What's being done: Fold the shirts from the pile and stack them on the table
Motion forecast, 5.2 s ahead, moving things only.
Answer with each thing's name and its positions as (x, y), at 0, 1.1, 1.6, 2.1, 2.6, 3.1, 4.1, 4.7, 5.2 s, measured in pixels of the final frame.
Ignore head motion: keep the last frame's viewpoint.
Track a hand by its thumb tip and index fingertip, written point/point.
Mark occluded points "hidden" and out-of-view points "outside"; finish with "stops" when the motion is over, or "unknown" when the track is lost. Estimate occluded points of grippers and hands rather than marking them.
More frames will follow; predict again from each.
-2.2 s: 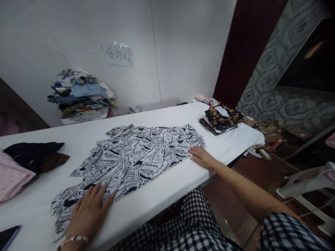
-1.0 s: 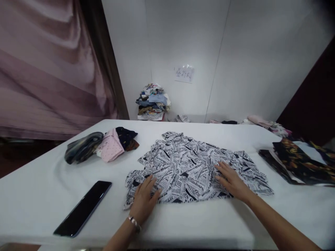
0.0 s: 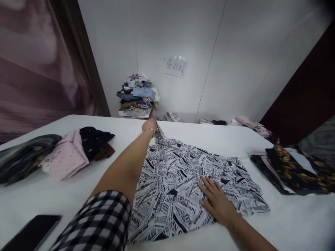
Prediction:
black-and-white newspaper-print shirt: (183, 185) hidden (172, 191) (179, 198) (178, 194) (178, 198) (182, 183) (197, 208) (197, 217)
left hand: (155, 123)/(154, 124) (168, 125)/(167, 126) (207, 221)/(208, 208) (157, 152)/(161, 148) (154, 150)/(156, 148) (138, 145)/(140, 141) (142, 139)/(145, 137) (130, 176)/(140, 172) (153, 181)/(159, 170)
right hand: (201, 202)/(198, 183) (200, 201)/(197, 182) (201, 177)/(196, 164) (200, 151)/(199, 153) (200, 152)/(200, 156) (236, 129)/(227, 128) (223, 109)/(226, 102) (270, 176)/(262, 158) (271, 187)/(256, 168)

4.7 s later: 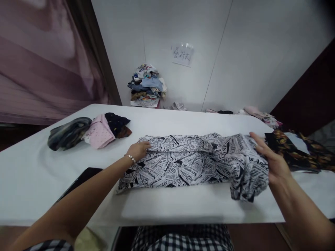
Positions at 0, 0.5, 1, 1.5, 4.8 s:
black-and-white newspaper-print shirt: (195, 162) (191, 162) (179, 165) (176, 160) (171, 163)
left hand: (145, 149)/(152, 148) (163, 151)/(167, 144) (205, 179)/(204, 165) (203, 168)/(203, 171) (143, 139)/(137, 139)
right hand: (254, 145)/(251, 133) (254, 153)/(246, 142) (213, 167)/(210, 149) (224, 152)/(221, 139) (211, 158)/(209, 149)

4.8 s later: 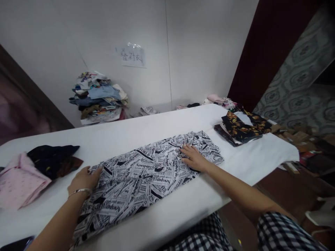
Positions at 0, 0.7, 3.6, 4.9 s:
black-and-white newspaper-print shirt: (147, 178) (162, 168) (183, 162) (180, 162)
left hand: (100, 166)/(93, 168) (95, 196)/(83, 195) (153, 183)/(149, 172) (143, 165)/(137, 163)
right hand: (181, 159)/(179, 150) (164, 172)/(162, 158) (174, 157)/(168, 148) (173, 161)/(171, 153)

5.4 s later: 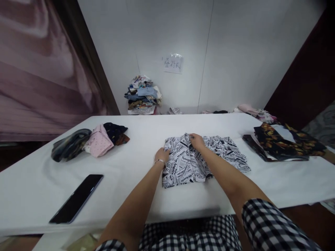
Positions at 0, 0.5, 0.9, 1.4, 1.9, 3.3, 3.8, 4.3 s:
black-and-white newspaper-print shirt: (199, 158) (201, 159) (201, 158) (206, 156) (216, 155) (214, 158) (193, 160) (179, 165)
right hand: (190, 140)/(189, 137) (194, 143)/(194, 138) (184, 155)/(185, 146) (195, 142)/(191, 140) unknown

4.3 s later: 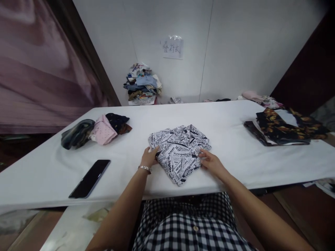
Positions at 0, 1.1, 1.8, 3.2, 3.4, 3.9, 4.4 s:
black-and-white newspaper-print shirt: (180, 151) (180, 151) (179, 151) (180, 156) stops
left hand: (158, 147)/(150, 147) (157, 141)/(155, 138) (173, 133)/(170, 131) (163, 149)/(159, 145) (161, 153)/(160, 147) (163, 152)/(158, 148) (163, 152)/(163, 152)
right hand: (200, 161)/(199, 149) (203, 164)/(211, 155) (190, 154)/(191, 153) (202, 155)/(203, 146) (202, 154)/(201, 147) (198, 183)/(194, 180) (192, 164)/(185, 168)

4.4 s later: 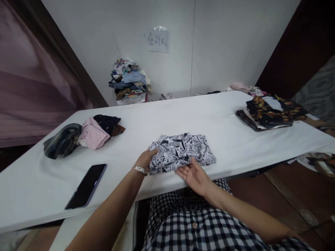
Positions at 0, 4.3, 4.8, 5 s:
black-and-white newspaper-print shirt: (182, 152) (262, 108) (266, 106) (266, 106)
right hand: (192, 156)/(186, 161) (246, 105)/(248, 101) (243, 119)/(240, 115) (211, 141)/(207, 138)

